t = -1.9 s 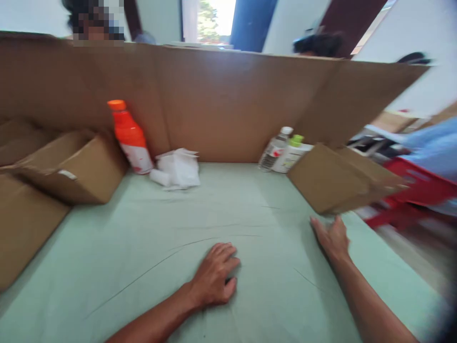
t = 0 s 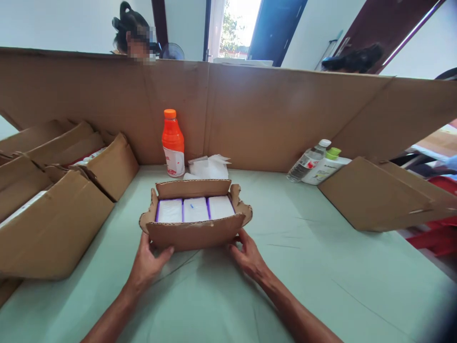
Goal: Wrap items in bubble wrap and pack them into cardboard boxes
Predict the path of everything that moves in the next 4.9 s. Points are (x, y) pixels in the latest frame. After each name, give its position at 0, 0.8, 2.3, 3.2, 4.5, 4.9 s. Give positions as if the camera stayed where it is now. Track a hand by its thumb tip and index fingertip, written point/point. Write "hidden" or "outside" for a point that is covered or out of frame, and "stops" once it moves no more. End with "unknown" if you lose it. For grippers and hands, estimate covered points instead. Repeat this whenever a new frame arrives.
cardboard box with purple-and-white packs: (195, 218) (196, 226) (209, 199) stops
wide bubble wrap sheet: (214, 168) (219, 171) (219, 289) (218, 312) (200, 286) (197, 290)
left hand: (170, 244)/(157, 230) (169, 248)/(160, 237) (182, 225)/(168, 205) (184, 300)/(185, 266) (153, 292)/(160, 270) (151, 289)/(160, 270)
right hand: (228, 246)/(223, 232) (227, 157)/(226, 156) (241, 235)/(241, 216) (256, 279)/(261, 277) (190, 304)/(185, 307) (178, 324)/(178, 317)

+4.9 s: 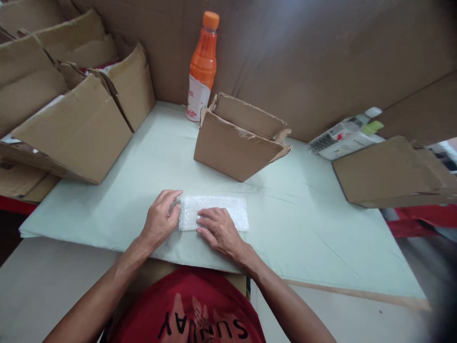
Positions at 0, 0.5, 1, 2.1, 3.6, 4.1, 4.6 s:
cardboard box with purple-and-white packs: (241, 139) (241, 139) (239, 150) (236, 158) stops
wide bubble wrap sheet: (214, 212) (220, 214) (220, 213) (220, 213) (276, 114) (236, 145) (242, 142)
left hand: (177, 204)/(184, 193) (194, 197)/(202, 196) (205, 165)/(191, 140) (176, 222)/(191, 217) (214, 131)/(216, 129) (205, 140)/(207, 142) unknown
right hand: (197, 228)/(195, 226) (251, 199)/(246, 195) (258, 174)/(256, 172) (253, 234)/(246, 225) (318, 138)/(322, 143) (257, 159)/(268, 155) (277, 138)/(272, 147)

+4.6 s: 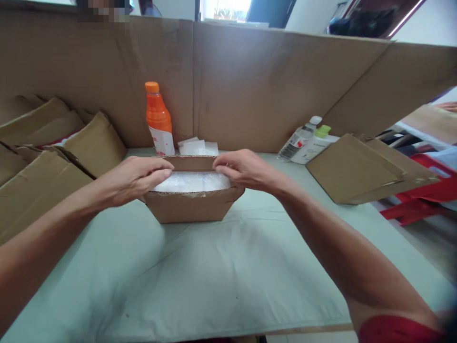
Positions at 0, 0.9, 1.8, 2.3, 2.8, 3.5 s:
cardboard box with purple-and-white packs: (193, 195) (257, 230) outside (448, 240) (402, 228) (351, 215)
cardboard box with white carton: (37, 191) (37, 191) (37, 191) (37, 191) (37, 191) (73, 220)
wide bubble wrap sheet: (193, 181) (254, 221) hidden hidden hidden hidden
right hand: (223, 171)/(222, 179) (289, 283)/(309, 241) outside (429, 280)/outside (228, 290)/(220, 269) (188, 289)/(177, 274)

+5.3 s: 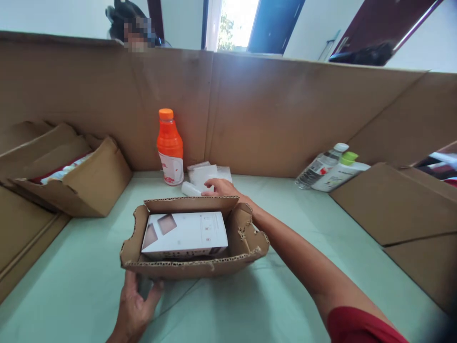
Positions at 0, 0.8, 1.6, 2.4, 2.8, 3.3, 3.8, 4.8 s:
cardboard box with white carton: hidden (183, 247) (182, 232) stops
long bubble wrap strip: (199, 189) (273, 261) (273, 261) (284, 339) (278, 326) (276, 330) (281, 328) outside
right hand: (206, 192)/(203, 188) (297, 296)/(285, 275) (275, 254)/(265, 237) outside outside outside/(264, 314) outside/(287, 337) outside

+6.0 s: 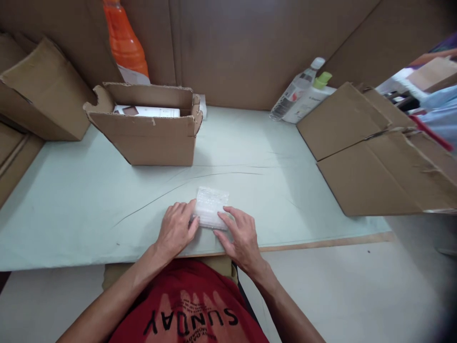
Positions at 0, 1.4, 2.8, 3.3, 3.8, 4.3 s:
cardboard box with white carton: (148, 127) (148, 127) (157, 128) (225, 156) (227, 153) (337, 128)
long bubble wrap strip: (211, 209) (206, 216) (257, 159) (257, 159) (257, 159) hidden
left hand: (195, 215)/(197, 202) (180, 226)/(185, 198) (119, 150)/(107, 138) (189, 164)/(187, 152) (208, 164)/(198, 159) (288, 159)/(286, 138)
right hand: (216, 227)/(214, 212) (201, 207)/(198, 199) (193, 147)/(196, 134) (240, 182)/(245, 184) unknown

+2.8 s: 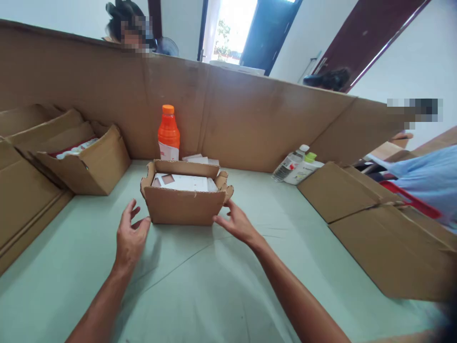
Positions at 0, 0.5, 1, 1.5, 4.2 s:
cardboard box with white carton: (185, 195) (249, 229) (247, 221) (331, 205) (319, 196)
cardboard box with snack bags: (89, 163) (89, 163) hidden hidden (142, 264)
left hand: (148, 215)/(137, 201) (215, 235)/(209, 218) (230, 233)/(216, 223) (300, 228)/(291, 205) (109, 291)/(104, 269)
right hand: (216, 215)/(217, 201) (264, 257)/(267, 257) unknown

